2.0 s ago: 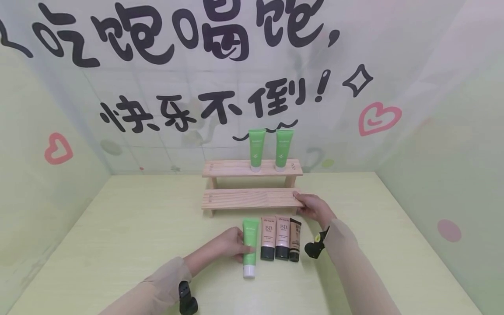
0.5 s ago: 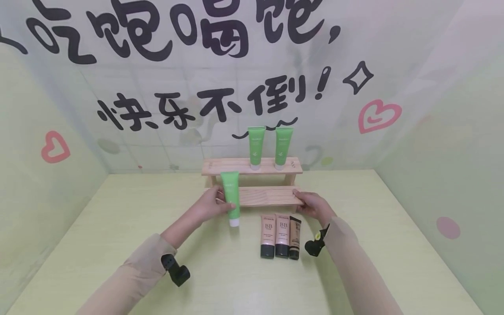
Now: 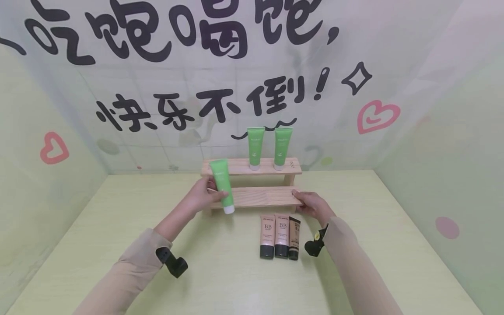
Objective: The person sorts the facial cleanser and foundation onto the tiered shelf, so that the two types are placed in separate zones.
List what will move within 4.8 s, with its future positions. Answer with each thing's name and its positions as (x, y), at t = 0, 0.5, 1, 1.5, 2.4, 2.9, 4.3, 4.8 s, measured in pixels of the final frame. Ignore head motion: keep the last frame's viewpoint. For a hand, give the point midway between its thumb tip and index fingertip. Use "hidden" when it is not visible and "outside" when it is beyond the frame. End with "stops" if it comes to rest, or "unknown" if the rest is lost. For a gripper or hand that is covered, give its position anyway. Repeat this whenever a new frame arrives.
green cleanser tube: (224, 186) (214, 177) (210, 172) (212, 155) (217, 149) stops
left hand: (223, 189) (212, 180) (209, 175) (212, 159) unknown

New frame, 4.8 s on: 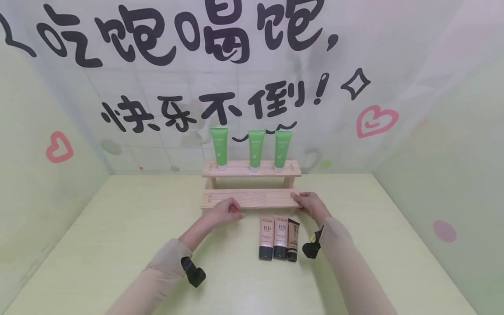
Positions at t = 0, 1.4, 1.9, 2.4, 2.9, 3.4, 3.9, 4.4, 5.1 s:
peach BB cream tube: (266, 238) (267, 238) (267, 237) (268, 235) (271, 223) (274, 207) (279, 196) (285, 188) (286, 183)
left hand: (242, 214) (270, 243) (268, 246) (269, 242) (273, 226) (274, 212) (281, 199) (287, 189) (287, 186)

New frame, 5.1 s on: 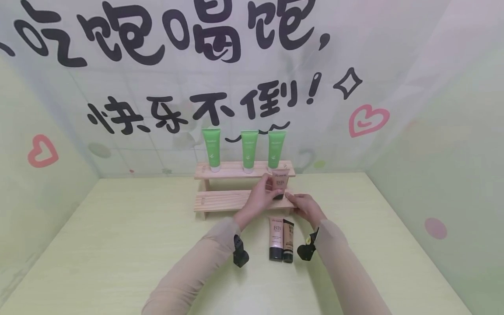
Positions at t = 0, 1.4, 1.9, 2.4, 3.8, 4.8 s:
pink BB cream tube: (276, 239) (276, 239) (276, 239) (276, 239) (277, 238) (269, 226)
left hand: (281, 187) (273, 196) (269, 220) (274, 237) (277, 246) (270, 232)

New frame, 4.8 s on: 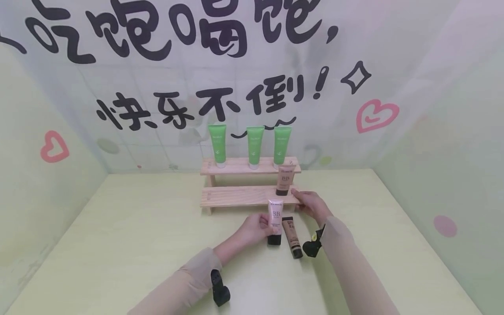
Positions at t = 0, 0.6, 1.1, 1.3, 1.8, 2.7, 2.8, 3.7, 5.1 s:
pink BB cream tube: (275, 222) (259, 200) (248, 188) (246, 181) (252, 179) stops
left hand: (276, 228) (259, 206) (248, 193) (246, 186) (251, 182) (251, 190) (250, 191) (260, 219) (296, 236)

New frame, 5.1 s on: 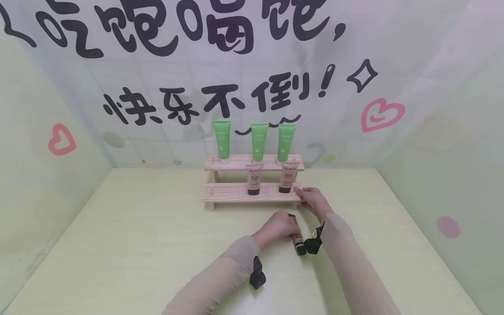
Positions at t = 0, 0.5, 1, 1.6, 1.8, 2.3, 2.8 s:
slim tan and black foundation tube: (296, 234) (297, 234) (291, 231) (278, 224) (272, 218) (253, 206) (231, 185)
left hand: (298, 234) (299, 234) (294, 232) (280, 221) (274, 217) (253, 204) (231, 183)

